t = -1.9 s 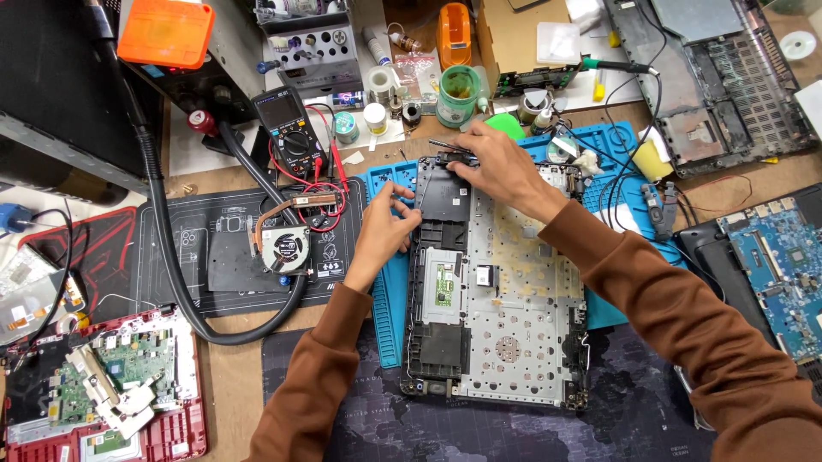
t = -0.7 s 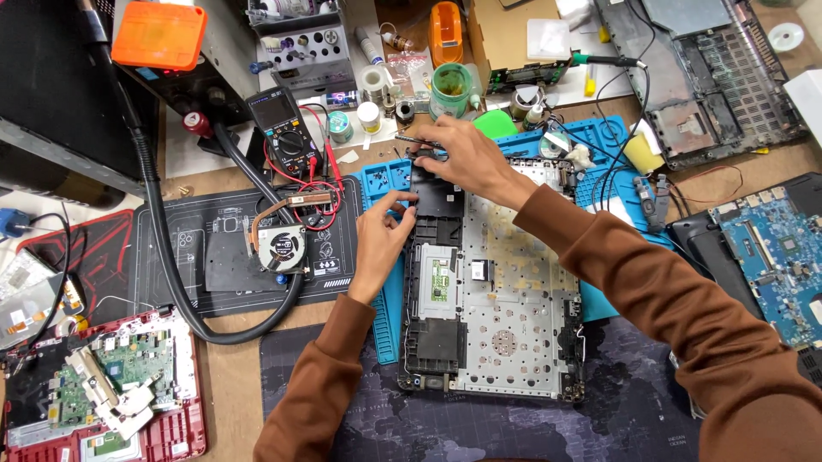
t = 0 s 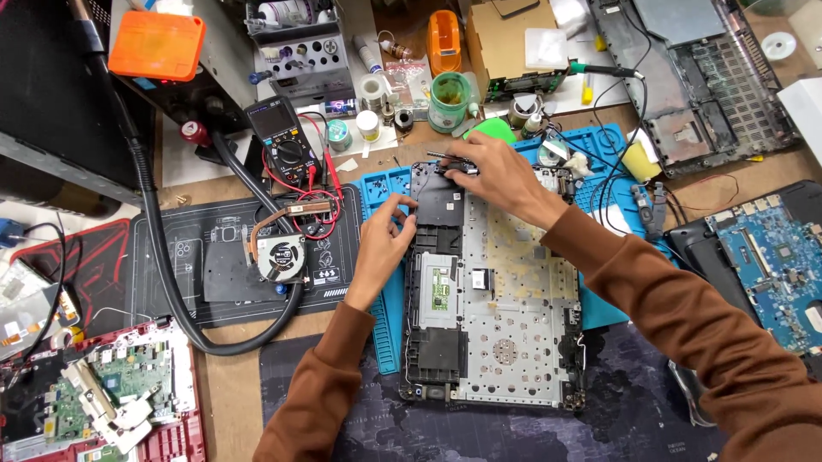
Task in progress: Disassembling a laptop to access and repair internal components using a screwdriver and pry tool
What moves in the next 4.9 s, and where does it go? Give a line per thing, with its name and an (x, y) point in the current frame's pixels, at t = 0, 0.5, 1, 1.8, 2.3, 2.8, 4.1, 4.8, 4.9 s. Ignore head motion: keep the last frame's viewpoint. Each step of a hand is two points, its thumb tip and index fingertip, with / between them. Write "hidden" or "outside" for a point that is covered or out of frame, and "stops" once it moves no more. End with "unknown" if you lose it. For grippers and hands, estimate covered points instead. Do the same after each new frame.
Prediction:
slim dark precision screwdriver: (455, 159) (444, 156) (440, 156) (431, 160) (435, 158) (445, 157) (449, 166) stops
left hand: (412, 221)/(417, 205) (411, 218)/(422, 191) (411, 218)/(421, 186) (413, 218)/(422, 185) (411, 218)/(422, 177) stops
right hand: (453, 178)/(448, 158) (438, 175)/(438, 155) (435, 174)/(432, 156) (437, 166)/(428, 158) (440, 164)/(432, 159) (445, 167)/(437, 157) (446, 172)/(443, 164) (446, 173)/(441, 169) (449, 174)/(441, 171)

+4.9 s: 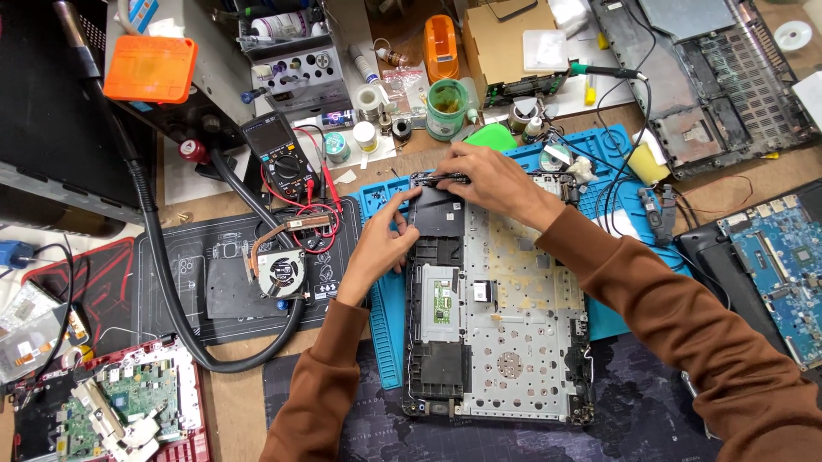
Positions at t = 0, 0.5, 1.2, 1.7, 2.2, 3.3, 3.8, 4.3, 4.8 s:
left hand: (412, 230)/(422, 188) (411, 229)/(422, 188) (392, 203)/(396, 199) (397, 210)/(399, 206) (401, 203)/(398, 206) (420, 180)/(420, 180) (415, 183)/(417, 185) stops

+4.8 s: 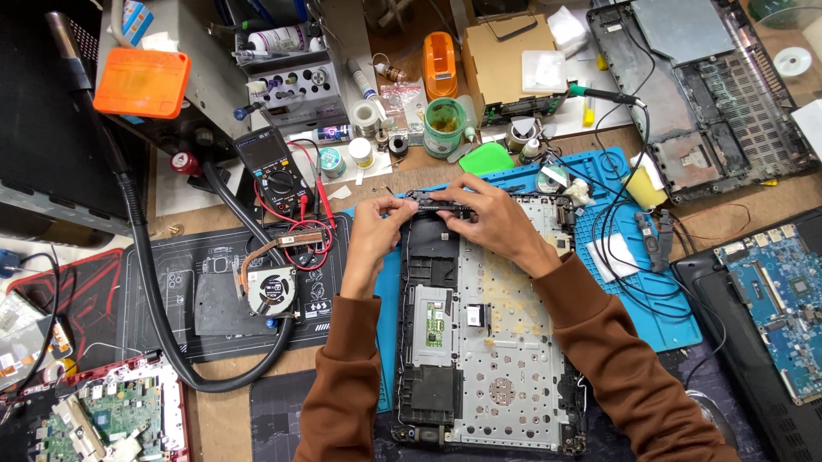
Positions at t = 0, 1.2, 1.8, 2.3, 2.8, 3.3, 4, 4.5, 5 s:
left hand: (413, 206)/(413, 206) (413, 211)/(411, 208) (415, 212)/(415, 207) (414, 213)/(414, 208) (397, 209)/(403, 202) (403, 229)/(414, 222) stops

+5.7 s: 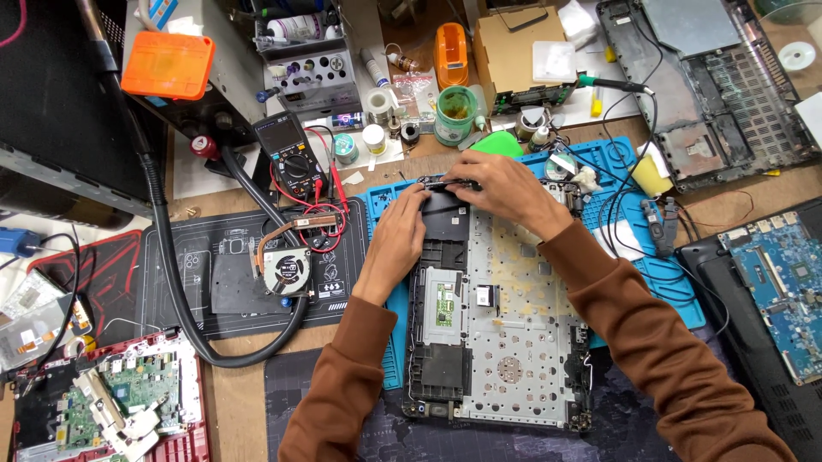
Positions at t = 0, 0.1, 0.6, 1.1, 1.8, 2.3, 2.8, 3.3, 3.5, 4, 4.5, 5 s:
slim dark precision screwdriver: (452, 184) (453, 183) (454, 183) (487, 161) (477, 178) (471, 178) (461, 182) (462, 187) (464, 188) (462, 188) (436, 183) (434, 173)
left hand: (417, 214)/(432, 197) (417, 215)/(432, 193) (414, 217)/(432, 191) (413, 218)/(432, 190) (415, 216)/(432, 191) (415, 214)/(431, 190) (416, 216)/(431, 191) (415, 215)/(431, 190) (414, 216)/(432, 190) (415, 219)/(432, 198) (404, 212)/(416, 191) (404, 214)/(420, 188)
right hand: (455, 188)/(452, 184) (455, 188)/(452, 185) (453, 191)/(451, 181) (470, 166)/(464, 163) (484, 186)/(472, 179) (481, 182)/(464, 180) (461, 190)/(458, 182) (464, 196)/(461, 188) (466, 196)/(460, 185) (467, 195)/(458, 184) (440, 188)/(433, 183) (443, 180)/(439, 174)

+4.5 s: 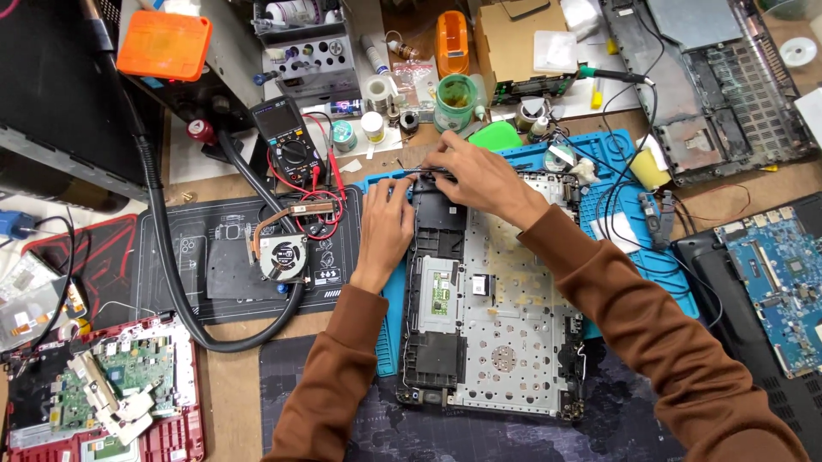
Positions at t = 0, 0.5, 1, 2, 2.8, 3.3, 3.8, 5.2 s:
laptop palmrest chassis with silver keyboard plate: (495, 290) (495, 290) (495, 290) (492, 291) (491, 297) (475, 315) (454, 298) (453, 298)
slim dark precision screwdriver: (434, 171) (433, 161) (425, 168) (584, 249) (580, 243) (469, 195) (430, 191) (409, 216)
left hand: (402, 200)/(415, 178) (402, 202)/(419, 176) (400, 202)/(417, 175) (431, 270)/(411, 239) (396, 281)/(394, 273) (426, 391)/(429, 401) (419, 380)/(456, 384) (378, 218)/(389, 216)
right hand: (438, 176)/(431, 171) (442, 168)/(438, 162) (442, 170)/(430, 166) (587, 254)/(595, 263) (563, 255)/(577, 243) (448, 231)/(479, 229) (408, 224)/(430, 218) (426, 224)/(416, 199)

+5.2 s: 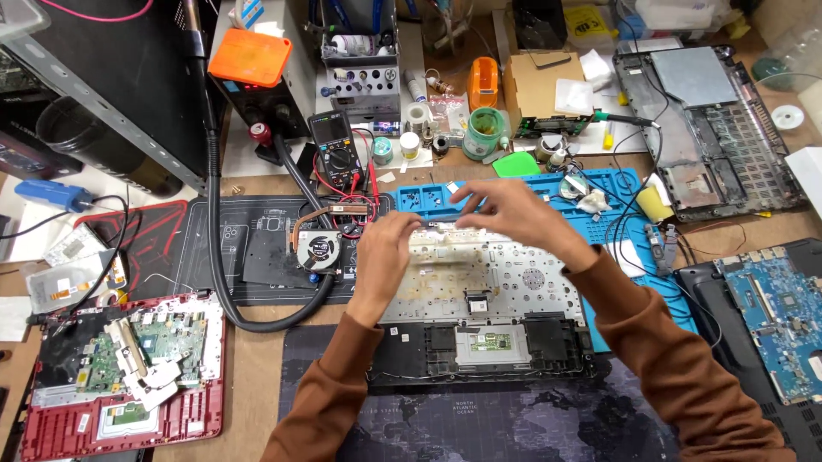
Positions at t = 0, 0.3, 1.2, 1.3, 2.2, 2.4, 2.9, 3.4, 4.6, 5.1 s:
slim dark precision screwdriver: (443, 221) (427, 174) (381, 85) (377, 80) (392, 81) (382, 79) (379, 84) hidden hidden hidden
left hand: (415, 220)/(423, 221) (411, 188)/(420, 189) (369, 149)/(380, 142) (366, 149)/(379, 144) (362, 148)/(374, 142) (360, 147)/(373, 142) (363, 148)/(377, 143) (369, 160)/(380, 154) (150, 327)/(153, 316) (140, 357)/(111, 347)
right hand: (460, 227)/(453, 205) (447, 163)/(444, 147) (384, 80)/(390, 81) (380, 76)/(384, 77) (378, 78)/(384, 78) (375, 78)/(379, 77) (374, 91)/(368, 62) (375, 144)/(386, 147) (200, 349)/(190, 334) (179, 374)/(169, 359)

